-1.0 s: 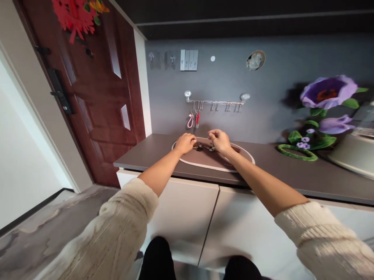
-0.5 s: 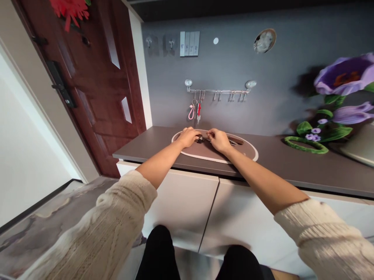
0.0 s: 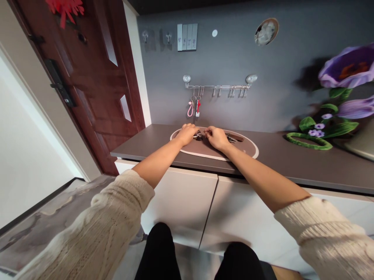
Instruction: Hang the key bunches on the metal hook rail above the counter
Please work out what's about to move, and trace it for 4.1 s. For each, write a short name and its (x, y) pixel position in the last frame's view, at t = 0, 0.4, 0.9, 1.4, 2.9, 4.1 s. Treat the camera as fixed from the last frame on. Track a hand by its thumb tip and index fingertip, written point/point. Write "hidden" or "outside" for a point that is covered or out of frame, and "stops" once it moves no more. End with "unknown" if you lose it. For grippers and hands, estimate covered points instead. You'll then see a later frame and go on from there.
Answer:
key bunch with brown strap: hidden (199, 135) (198, 134) (198, 133) (202, 133) (203, 115)
left hand: (193, 132)/(199, 133) (194, 131)/(197, 131) (195, 129)/(199, 126) (196, 126)/(199, 124) (200, 123)/(201, 127) (194, 122)/(195, 127)
right hand: (207, 133)/(203, 132) (206, 133)/(203, 133) (203, 133)/(202, 134) (200, 130)/(201, 133) (204, 126)/(204, 129) (212, 104)/(211, 109)

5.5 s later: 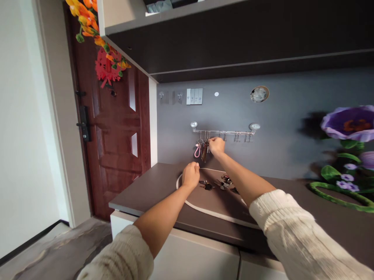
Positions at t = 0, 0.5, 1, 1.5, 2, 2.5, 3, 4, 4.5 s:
small silver key on ring: hidden hidden hidden hidden hidden (210, 180) (212, 178) (214, 151) (211, 145)
left hand: (197, 164)/(199, 169) (197, 164)/(199, 169) (201, 167)/(201, 172) (203, 177)/(206, 177) (205, 176)/(206, 178) (209, 174)/(209, 175) (211, 173)/(211, 174) (206, 169)/(204, 176) (204, 168)/(203, 175)
right hand: (210, 140)/(207, 142) (211, 144)/(209, 144) (216, 167)/(213, 166) (216, 181)/(212, 179) (216, 180)/(212, 178) (212, 178)/(211, 180) (214, 174)/(213, 177) (216, 148)/(215, 150) (214, 142)/(212, 143)

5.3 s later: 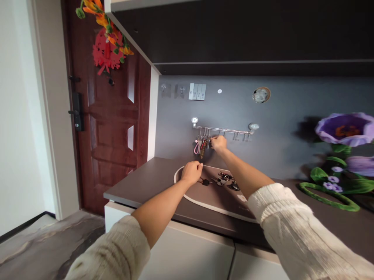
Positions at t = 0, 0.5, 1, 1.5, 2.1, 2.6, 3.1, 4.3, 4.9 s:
black-headed key on ring: (205, 182) (205, 182) (205, 182) (207, 182) (207, 181) (208, 174) (210, 177) (212, 183) (211, 179)
left hand: (202, 164)/(200, 171) (202, 167)/(203, 170) (205, 178)/(206, 177) (206, 182)/(208, 180) (206, 181)/(206, 179) (209, 175)/(207, 172) (211, 177)/(209, 173) (214, 180)/(212, 181) (213, 175)/(211, 175)
right hand: (211, 138)/(209, 141) (213, 147)/(210, 148) (221, 174)/(216, 173) (218, 178)/(214, 177) (217, 178)/(213, 176) (212, 177)/(210, 181) (211, 178)/(207, 176) (214, 176)/(210, 171) (212, 174)/(213, 176)

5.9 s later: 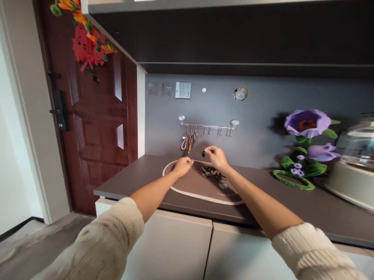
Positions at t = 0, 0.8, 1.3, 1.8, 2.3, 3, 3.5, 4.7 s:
black-headed key on ring: (203, 153) (205, 136) (204, 138) stops
left hand: (193, 162)/(192, 167) (194, 162)/(193, 167) (195, 162)/(194, 167) (199, 167)/(198, 170) (207, 175)/(206, 175) (204, 169)/(203, 171) (203, 165)/(203, 165) (205, 163)/(204, 165)
right hand: (206, 150)/(205, 152) (208, 134)/(206, 134) (208, 137)/(206, 138) (210, 149)/(208, 150) (215, 169)/(212, 168) (211, 173)/(207, 171) (208, 170)/(206, 169) (213, 165)/(211, 166)

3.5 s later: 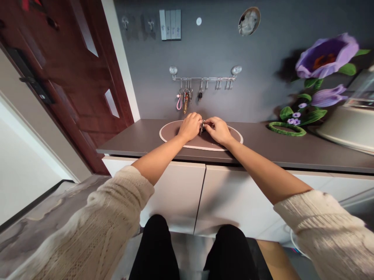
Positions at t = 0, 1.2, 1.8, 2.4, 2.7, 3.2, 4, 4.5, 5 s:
silver key bunch: (202, 127) (206, 125) (208, 113) (207, 93) (207, 94) (209, 94) (207, 97) stops
right hand: (205, 125)/(204, 124) (210, 119)/(208, 121) (210, 108)/(210, 112) (211, 88)/(210, 91) (212, 89)/(209, 90) (211, 90)/(210, 91) (209, 92)/(208, 94) (217, 93)/(214, 94) (221, 113)/(218, 116)

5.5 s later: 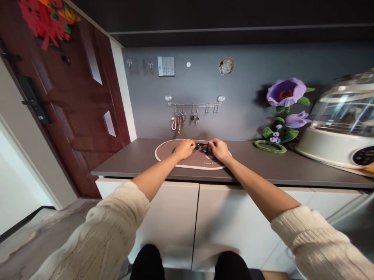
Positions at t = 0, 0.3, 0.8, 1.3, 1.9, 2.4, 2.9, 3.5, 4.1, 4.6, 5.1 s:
key bunch with black fob: (203, 148) (203, 148) (203, 148) (205, 148) (200, 147) (197, 146) (198, 145) (198, 149) (203, 146) (212, 135) (211, 118)
left hand: (194, 146)/(195, 148) (200, 149)/(201, 149) (203, 151)/(205, 151) (201, 148)/(203, 149) (198, 142)/(200, 143) (197, 138)/(196, 139) (200, 140)/(198, 140) (204, 142)/(200, 143) (200, 140)/(199, 144) (199, 142)/(199, 145) (200, 143)/(200, 147)
right hand: (211, 142)/(208, 145) (215, 143)/(212, 145) (215, 144)/(212, 146) (214, 144)/(211, 146) (212, 145)/(210, 148) (210, 144)/(208, 147) (206, 143)/(205, 143) (203, 145)/(204, 147) (207, 140)/(208, 142) (215, 126)/(215, 129) (213, 111)/(214, 111)

